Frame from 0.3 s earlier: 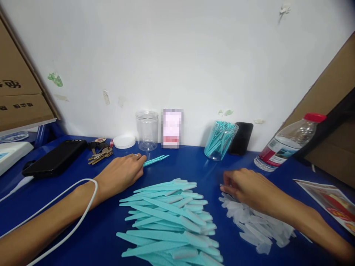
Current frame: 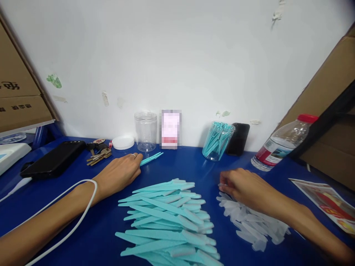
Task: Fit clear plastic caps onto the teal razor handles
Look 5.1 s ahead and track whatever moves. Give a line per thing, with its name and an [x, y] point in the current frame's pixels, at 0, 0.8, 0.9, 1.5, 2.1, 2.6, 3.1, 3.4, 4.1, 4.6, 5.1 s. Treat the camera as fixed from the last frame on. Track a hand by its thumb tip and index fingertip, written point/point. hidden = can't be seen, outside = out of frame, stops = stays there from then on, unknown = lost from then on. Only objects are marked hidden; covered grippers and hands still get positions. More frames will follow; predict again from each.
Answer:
teal razor handle: [148, 160] [148, 160] [145, 159] [145, 158] [153, 156] [170, 172] [163, 166] [165, 167] [176, 179] [176, 181] [177, 182]
teal razor handle: hidden hidden hidden hidden [153, 155] [166, 167] [159, 161] [160, 162] [168, 174] stops
teal razor handle: [146, 158] [146, 159] [145, 158] [145, 157] [154, 153] [163, 160] [156, 155] [159, 156] [168, 166] stops
clear plastic cap: hidden hidden hidden hidden hidden hidden hidden [219, 174] [211, 172] [211, 174] [208, 177]
left hand: [140, 172]/[139, 165] [141, 170]/[140, 165] [140, 170]/[139, 164] [138, 169]/[138, 163] [151, 159]/[145, 168] [165, 171]/[156, 176] [164, 169]/[157, 174] [164, 171]/[153, 181] [174, 184]/[157, 195] [170, 180]/[153, 193] [171, 183]/[154, 195]
right hand: [223, 185]/[227, 191] [224, 185]/[227, 192] [224, 185]/[226, 191] [224, 185]/[227, 192] [226, 186]/[228, 193] [222, 187]/[228, 193] [215, 177]/[222, 182] [213, 164]/[219, 175] [212, 167]/[219, 178] [211, 168]/[218, 179] [210, 170]/[210, 177]

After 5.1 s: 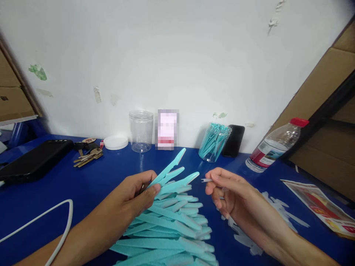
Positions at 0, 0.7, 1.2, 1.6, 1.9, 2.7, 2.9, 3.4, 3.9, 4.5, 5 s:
teal razor handle: [175, 185] [175, 190] [176, 191] [178, 196] [178, 198] [170, 193] [162, 190] [162, 190] hidden hidden hidden
teal razor handle: [165, 180] [166, 182] [167, 184] [169, 186] [170, 188] [155, 169] [155, 169] [158, 178] [162, 182] [171, 194] [173, 203]
teal razor handle: [166, 171] [167, 173] [169, 175] [170, 177] [171, 179] [160, 161] [159, 162] [162, 169] [167, 174] [169, 179] [176, 189]
clear plastic cap: [207, 180] [204, 182] [203, 184] [202, 187] [198, 193] [194, 191] [183, 189] [183, 189] hidden hidden hidden
clear plastic cap: hidden hidden hidden hidden hidden hidden hidden [217, 184] [210, 176] [199, 189] [191, 201]
left hand: [168, 186]/[148, 200] [170, 190]/[148, 201] [170, 190]/[150, 203] [174, 196]/[155, 209] [176, 201]/[157, 210] [166, 183]/[158, 194] [159, 178]/[151, 192] [160, 179]/[148, 198] [163, 185]/[154, 200] [165, 191]/[155, 207] [165, 200]/[160, 212]
right hand: [209, 172]/[208, 180] [208, 173]/[206, 180] [208, 174]/[206, 182] [205, 177]/[203, 183] [201, 183]/[199, 192] [197, 188]/[208, 204] [198, 185]/[196, 200] [208, 164]/[198, 176] [207, 172]/[204, 173] [202, 185]/[202, 189] [195, 196]/[199, 203]

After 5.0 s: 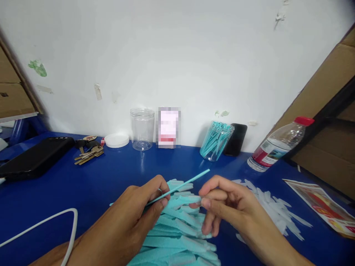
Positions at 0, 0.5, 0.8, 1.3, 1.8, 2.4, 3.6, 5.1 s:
teal razor handle: [175, 202] [178, 211] [171, 200] [170, 201] [170, 201] hidden hidden hidden
teal razor handle: [179, 188] [189, 198] [157, 157] [161, 164] [165, 168] [175, 182] [184, 201] hidden
clear plastic cap: [194, 199] [196, 209] [193, 197] [193, 200] [193, 200] hidden hidden hidden
clear plastic cap: hidden hidden hidden hidden hidden [219, 180] [211, 195] hidden
left hand: [168, 199]/[162, 210] [171, 209]/[172, 220] [153, 169]/[153, 182] [155, 176]/[153, 188] [159, 177]/[156, 195] [159, 188]/[154, 208] [161, 210]/[160, 230] outside/[175, 194]
right hand: [198, 195]/[202, 202] [196, 210]/[198, 213] [196, 198]/[200, 204] [216, 167]/[214, 182] [224, 195]/[224, 198] [212, 178]/[211, 183] [200, 195]/[199, 199] [209, 182]/[199, 174]

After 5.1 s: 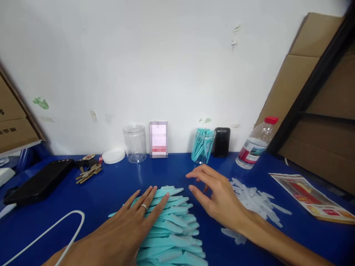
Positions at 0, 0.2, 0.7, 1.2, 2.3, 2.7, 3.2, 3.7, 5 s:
bunch of teal razors: [165, 225] [167, 222] [167, 221] [171, 214] [168, 210] [171, 207] [164, 204] [167, 201] [164, 198]
left hand: outside/[166, 200] [144, 261]/[163, 196] [134, 257]/[167, 198] [140, 238]/[168, 195] [161, 222]/[162, 206] [158, 221]/[160, 205] [157, 219]/[159, 203] [158, 216]/[160, 201] [162, 212]/[161, 198]
right hand: [191, 185]/[184, 179] [187, 203]/[186, 189] [193, 258]/[174, 210] [187, 250]/[183, 184] [198, 231]/[176, 180] [205, 234]/[189, 183] [195, 210]/[182, 202] [188, 205]/[180, 190] [183, 204]/[178, 189]

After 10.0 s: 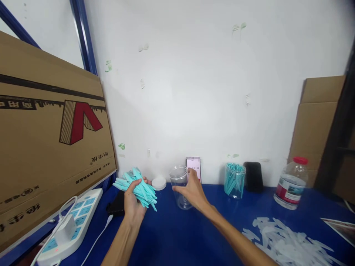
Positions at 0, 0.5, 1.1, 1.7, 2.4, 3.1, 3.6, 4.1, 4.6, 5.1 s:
bunch of teal razors: [136, 189] [142, 190] [142, 190] [152, 189] [194, 189] [203, 215] [206, 222] [204, 225] [177, 189] [184, 176]
clear plastic jar: [182, 187] [181, 229] [180, 230] [182, 224] [200, 226] [202, 221] [204, 222] [187, 202] [177, 190] [184, 177]
left hand: [137, 174]/[140, 172] [144, 174]/[147, 172] [147, 176]/[148, 173] [157, 177]/[158, 174] [198, 185]/[195, 177] [208, 200]/[195, 174] [206, 198]/[193, 181] unknown
right hand: [176, 185]/[181, 173] [165, 238]/[174, 212] [166, 233]/[176, 212] [167, 225]/[170, 202] [200, 197]/[204, 163] [190, 184]/[191, 175] [179, 177]/[179, 165] [182, 188]/[180, 176] [245, 178]/[243, 177] [235, 170]/[237, 166]

